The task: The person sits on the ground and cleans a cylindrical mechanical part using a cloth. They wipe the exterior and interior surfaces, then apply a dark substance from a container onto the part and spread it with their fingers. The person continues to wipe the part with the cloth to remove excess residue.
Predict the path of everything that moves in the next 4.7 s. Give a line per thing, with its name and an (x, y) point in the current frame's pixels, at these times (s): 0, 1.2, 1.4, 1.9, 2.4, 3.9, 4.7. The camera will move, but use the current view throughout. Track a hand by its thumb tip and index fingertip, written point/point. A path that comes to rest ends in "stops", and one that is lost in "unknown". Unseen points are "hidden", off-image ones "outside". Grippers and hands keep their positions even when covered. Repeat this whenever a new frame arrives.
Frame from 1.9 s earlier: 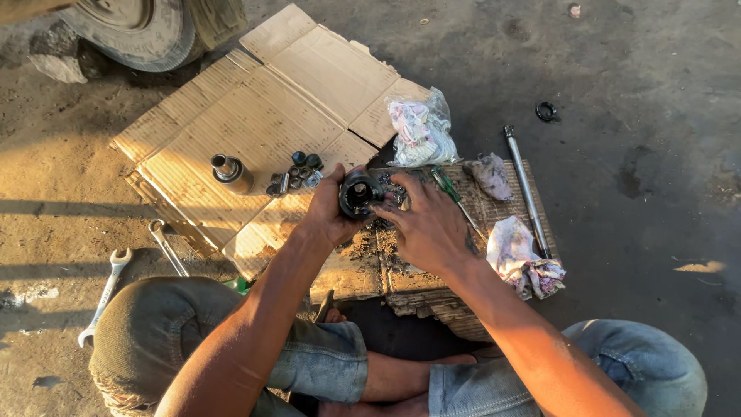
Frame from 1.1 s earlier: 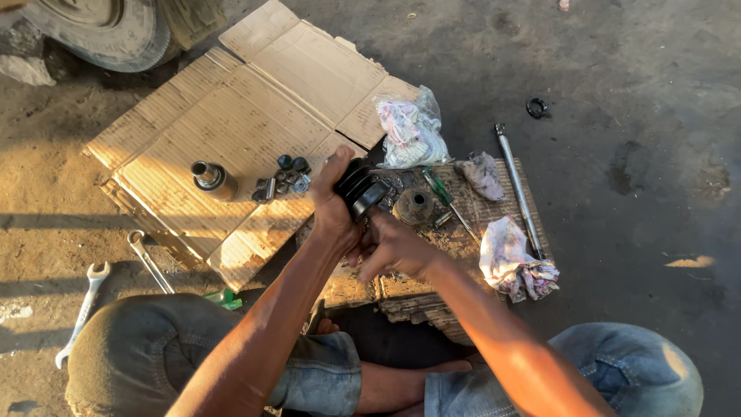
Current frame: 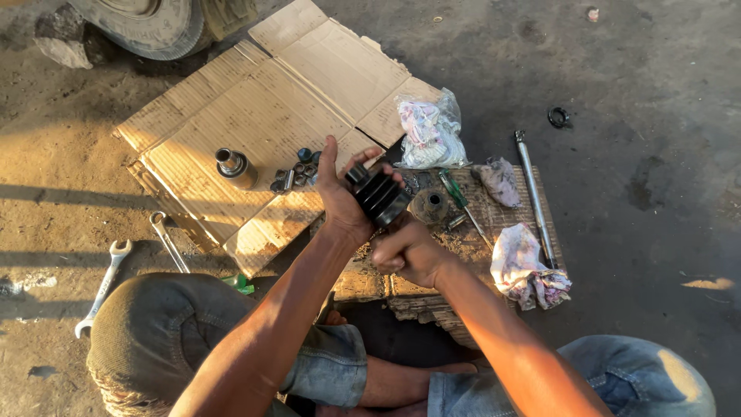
black ribbed rubber boot: (377, 195) (315, 159) (327, 168) (349, 184) (358, 186) (325, 157) (368, 180)
left hand: (323, 140)/(375, 156) (270, 135)/(303, 135) (291, 141)/(325, 141) (321, 141)/(350, 159) (348, 139)/(352, 158) (290, 138)/(310, 141) (348, 168)/(360, 162)
right hand: (379, 257)/(367, 226) (378, 260)/(372, 254) (417, 249)/(391, 235) (415, 239)/(406, 201) (411, 205)/(368, 193) (396, 268)/(392, 224) (374, 239)/(376, 181)

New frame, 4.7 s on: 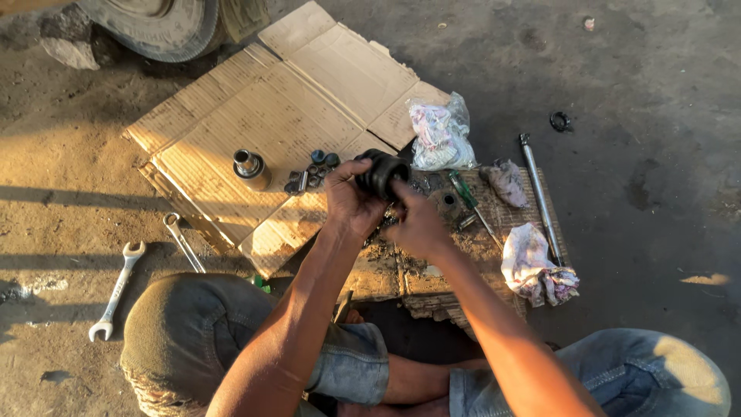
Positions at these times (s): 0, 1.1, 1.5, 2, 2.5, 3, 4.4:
black ribbed rubber boot: (381, 174) (375, 176) (384, 181) (382, 177) (347, 171) (360, 179) (352, 159)
left hand: (363, 161)/(373, 156) (368, 150)/(377, 154) (382, 150)/(390, 157) (380, 153)/(380, 157) (329, 146)/(336, 151) (346, 149)/(349, 156) (347, 157)/(335, 129)
right hand: (386, 232)/(388, 175) (434, 225)/(400, 189) (430, 173)/(404, 178) (420, 222)/(404, 188) (387, 234)/(368, 188) (416, 220)/(380, 194) (389, 250)/(388, 199)

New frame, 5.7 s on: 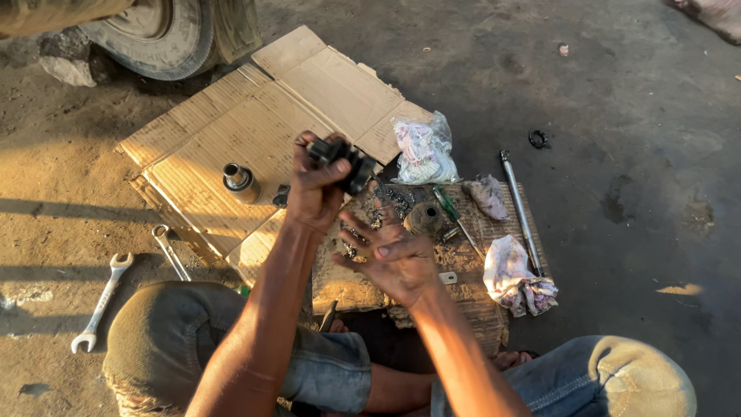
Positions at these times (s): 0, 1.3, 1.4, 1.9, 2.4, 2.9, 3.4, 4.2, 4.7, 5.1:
black ribbed rubber boot: (343, 163) (342, 161) (341, 161) (376, 188) (383, 194) (363, 177) (370, 181) (375, 171) (351, 161) (367, 183)
left hand: (346, 162)/(314, 136) (313, 137)/(331, 139) (315, 141)/(332, 141) (389, 208)/(375, 149) (381, 208)/(393, 158) (338, 152)/(376, 167) (341, 158)/(380, 172) (361, 173)/(367, 159) (326, 161)/(347, 152) (347, 162)/(362, 170)
right hand: (378, 252)/(376, 199) (405, 250)/(385, 239) (418, 257)/(398, 233) (428, 258)/(430, 227) (423, 257)/(422, 223) (416, 255)/(414, 224) (407, 237)/(406, 206) (405, 224)/(406, 195) (401, 237)/(410, 204) (394, 240)/(389, 189)

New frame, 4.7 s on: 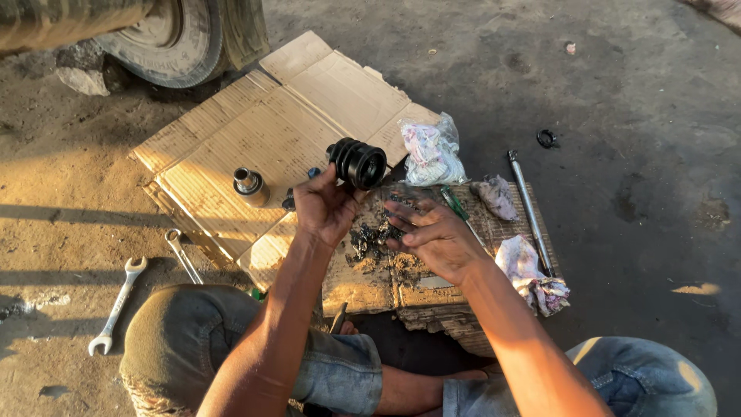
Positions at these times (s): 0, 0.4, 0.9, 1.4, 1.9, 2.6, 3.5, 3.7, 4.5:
black ribbed rubber boot: (357, 163) (373, 185) (373, 192) (371, 187) (371, 185) (369, 196) (370, 186) (350, 179) (358, 187)
left hand: (332, 163)/(353, 154) (352, 164)/(368, 171) (347, 171)/(363, 176) (347, 168)/(364, 169) (350, 167)/(366, 166) (336, 173)/(377, 172) (351, 182)/(365, 161) (327, 172)/(342, 155) (336, 170)/(355, 173)
right hand: (408, 238)/(416, 204) (400, 240)/(394, 190) (412, 235)/(385, 217) (391, 244)/(386, 200) (414, 244)/(394, 201) (418, 226)/(382, 211) (374, 249)/(366, 201) (387, 243)/(387, 195) (421, 221)/(389, 211)

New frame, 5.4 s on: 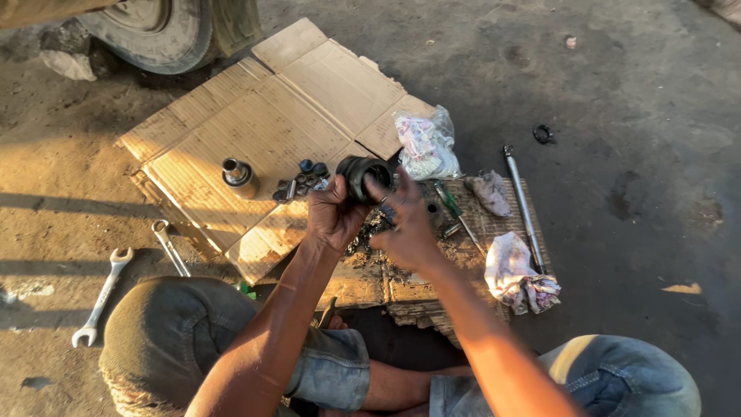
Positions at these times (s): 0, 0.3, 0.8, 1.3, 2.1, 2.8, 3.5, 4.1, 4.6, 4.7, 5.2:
black ribbed rubber boot: (365, 180) (356, 176) (367, 183) (334, 162) (334, 156) (343, 167) (398, 177) (406, 187) (347, 238) (341, 246) (328, 257)
white rag with pink pattern: (518, 273) (518, 273) (518, 273) (518, 273) (518, 273) (515, 265) (446, 174) (461, 171) (478, 205) (474, 209) (443, 214)
left hand: (337, 173)/(352, 158) (331, 172)/(345, 155) (359, 185)/(348, 152) (332, 166)/(312, 138) (319, 154)/(323, 142) (311, 161)/(354, 149) (370, 181)/(398, 161) (377, 188)/(401, 172) (350, 250)/(352, 192) (339, 267)/(349, 201) (413, 235)/(411, 191)
right hand: (376, 242)/(367, 181) (410, 258)/(386, 211) (410, 251)/(389, 221) (395, 256)/(399, 223) (397, 264)/(381, 256) (503, 274)/(539, 222) (438, 171)/(483, 148) (450, 173)/(490, 146) (466, 194)/(503, 162) (460, 199)/(504, 159) (432, 213)/(460, 159)

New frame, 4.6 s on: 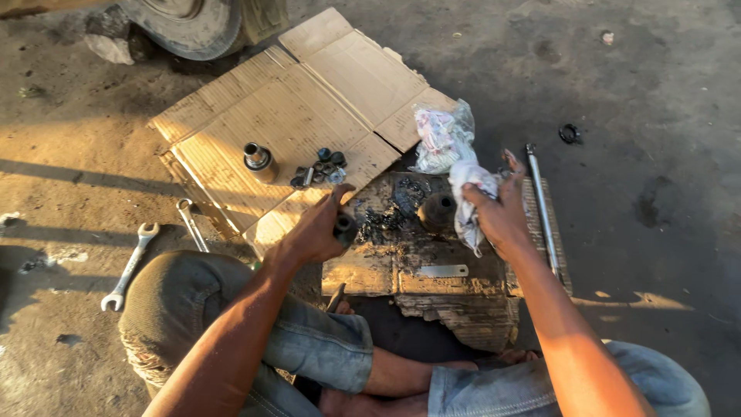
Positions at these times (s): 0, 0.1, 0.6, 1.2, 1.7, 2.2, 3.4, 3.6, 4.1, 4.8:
black ribbed rubber boot: (344, 228) (339, 236) (328, 244) stops
white rag with pink pattern: (471, 199) (465, 203) (428, 204) (438, 186) (413, 185) (410, 201) (416, 203) (418, 189) (414, 189) (412, 222)
left hand: (349, 241)/(353, 185) (337, 257)/(350, 194) (409, 229)/(410, 185) (433, 202)/(433, 193) (391, 166)/(401, 154) (406, 151)/(418, 162) (401, 161)/(430, 151) (402, 152)/(430, 143) (375, 145)/(402, 134) (398, 171)/(426, 164)
right hand: (466, 191)/(506, 160) (459, 195)/(506, 157) (428, 207)/(461, 156) (451, 189)/(461, 153) (429, 212)/(450, 158) (460, 185)/(489, 138) (429, 247)/(428, 172) (416, 232)/(438, 169) (418, 259)/(433, 191) (499, 135)/(464, 113)

